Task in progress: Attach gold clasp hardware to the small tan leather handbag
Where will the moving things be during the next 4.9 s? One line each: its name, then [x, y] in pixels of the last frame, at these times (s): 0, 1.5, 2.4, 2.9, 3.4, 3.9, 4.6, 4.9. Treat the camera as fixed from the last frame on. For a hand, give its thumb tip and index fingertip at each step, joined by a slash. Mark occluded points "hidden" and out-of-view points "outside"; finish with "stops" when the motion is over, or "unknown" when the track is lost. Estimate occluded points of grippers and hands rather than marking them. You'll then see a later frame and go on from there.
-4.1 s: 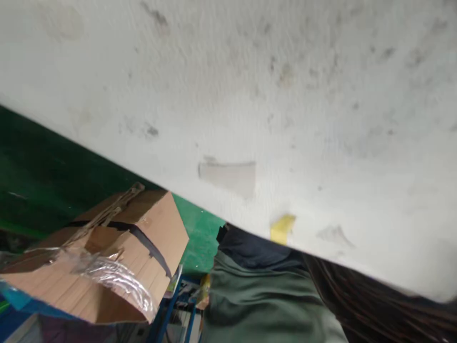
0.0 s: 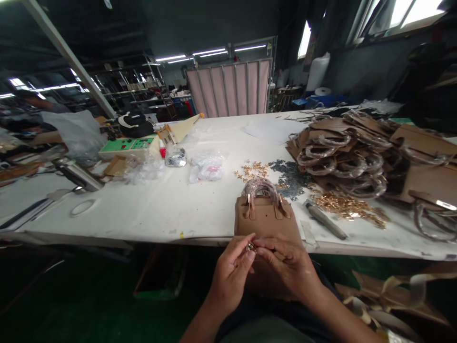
tan leather handbag panel: [267, 233] [267, 233] [268, 245] [269, 243] [272, 248] [275, 243] [271, 244] [272, 245]
gold twist clasp: [251, 247] [263, 264] [274, 229] [273, 230] [275, 228] [283, 214] [276, 216] [275, 216]
left hand: [252, 252]/[255, 235] [261, 270]/[264, 258] [248, 239]/[238, 221] [250, 232]/[240, 214] [256, 225]/[253, 212] [259, 218]/[266, 215] stops
right hand: [261, 253]/[254, 249] [270, 269]/[265, 261] [275, 236]/[272, 231] [271, 235]/[270, 231] [278, 232]/[274, 228] [287, 219]/[281, 213] [281, 220]/[275, 215] [279, 220]/[275, 216]

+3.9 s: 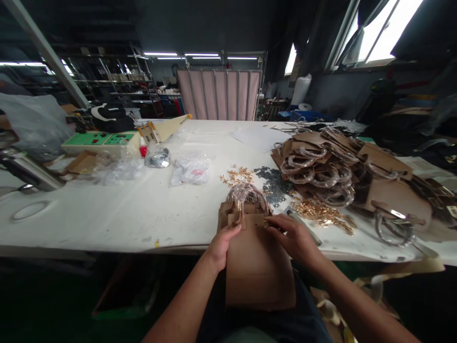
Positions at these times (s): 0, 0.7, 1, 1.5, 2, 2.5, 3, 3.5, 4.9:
tan leather handbag panel: [257, 253] [257, 255] [257, 255] [257, 256] [258, 258] [258, 259] [258, 260] [256, 259] [255, 263]
gold twist clasp: [266, 222] [260, 224] [259, 224] [260, 225] [260, 228] [260, 228] [258, 229] [256, 225] [259, 225]
left hand: [243, 226]/[250, 223] [243, 226]/[251, 225] [245, 227]/[252, 222] [246, 227]/[252, 225] [246, 228]/[251, 227] [246, 228]/[252, 227] [247, 228]/[253, 228] [248, 224]/[245, 218] [237, 216]/[236, 215]
right hand: [270, 227]/[264, 221] [265, 228]/[259, 223] [262, 228]/[258, 224] [266, 229]/[262, 227] [264, 229]/[263, 230] [263, 230]/[265, 233] [261, 230]/[264, 233] [259, 230]/[257, 226] [259, 226]/[259, 235]

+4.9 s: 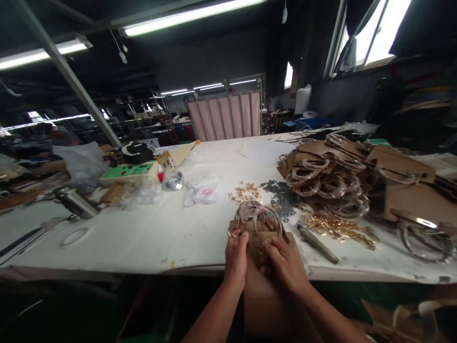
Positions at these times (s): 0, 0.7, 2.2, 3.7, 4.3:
left hand: [245, 234]/[245, 233] [243, 239]/[247, 240] [241, 244]/[245, 237] [248, 254]/[251, 248] [247, 247]/[248, 241]
right hand: [266, 244]/[267, 254] [251, 257]/[250, 253] [256, 248]/[256, 244] [256, 252]/[256, 250] [256, 248]/[255, 248]

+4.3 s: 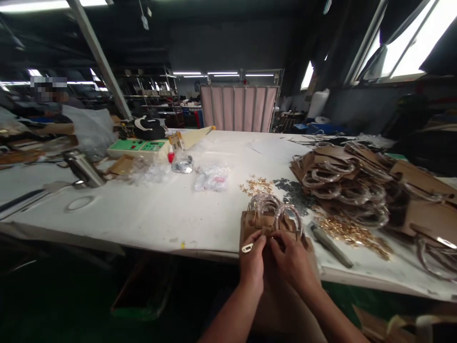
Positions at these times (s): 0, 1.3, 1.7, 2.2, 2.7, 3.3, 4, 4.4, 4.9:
tan leather handbag panel: [277, 278] [279, 272] [284, 253] [285, 267] [287, 281] [289, 277] [284, 277] [282, 276] [280, 275]
gold twist clasp: hidden hidden [291, 247] [290, 245] [290, 244] [292, 241] [288, 240] [286, 239] [286, 245]
gold strap loop: hidden hidden hidden hidden hidden [310, 246] [315, 261] [299, 262] [294, 269]

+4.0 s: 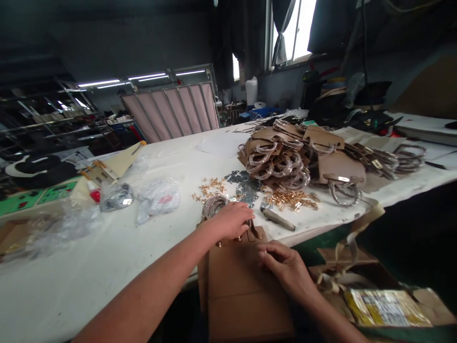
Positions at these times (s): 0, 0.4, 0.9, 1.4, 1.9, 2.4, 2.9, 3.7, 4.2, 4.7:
tan leather handbag panel: [241, 284] [241, 282] [241, 280] [247, 278] [242, 283] [239, 283] [243, 279] [242, 273] [242, 257] [242, 245]
gold strap loop: [264, 252] [252, 259] [253, 266] [270, 245] [259, 238] [250, 257] [266, 234] [267, 231] [262, 228] [258, 226]
left hand: [249, 226]/[257, 221] [248, 225]/[253, 227] [257, 237]/[256, 236] [273, 242]/[269, 231] [254, 240]/[255, 220] [255, 236]/[258, 226] [254, 239]/[254, 222] [253, 243]/[246, 232] unknown
right hand: [261, 253]/[257, 249] [256, 261]/[250, 257] [255, 271]/[249, 262] [267, 256]/[266, 249] [261, 242]/[261, 241] [257, 262]/[253, 260] [268, 237]/[267, 239] [271, 235]/[270, 236] unknown

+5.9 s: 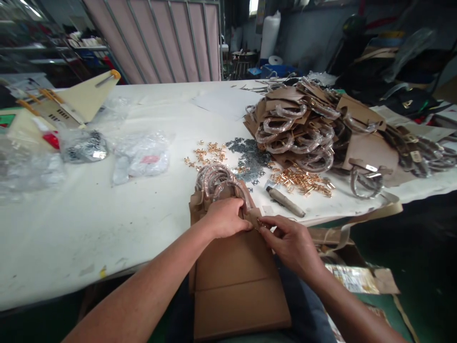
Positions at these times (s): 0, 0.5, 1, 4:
tan leather handbag panel: [236, 269] [235, 271] [235, 273] [3, 228]
left hand: [252, 227]/[242, 217] [252, 228]/[242, 219] [251, 228]/[242, 218] [82, 219]/[80, 207]
right hand: [263, 228]/[258, 221] [257, 224]/[254, 219] [258, 225]/[254, 223] [236, 232]/[232, 225]

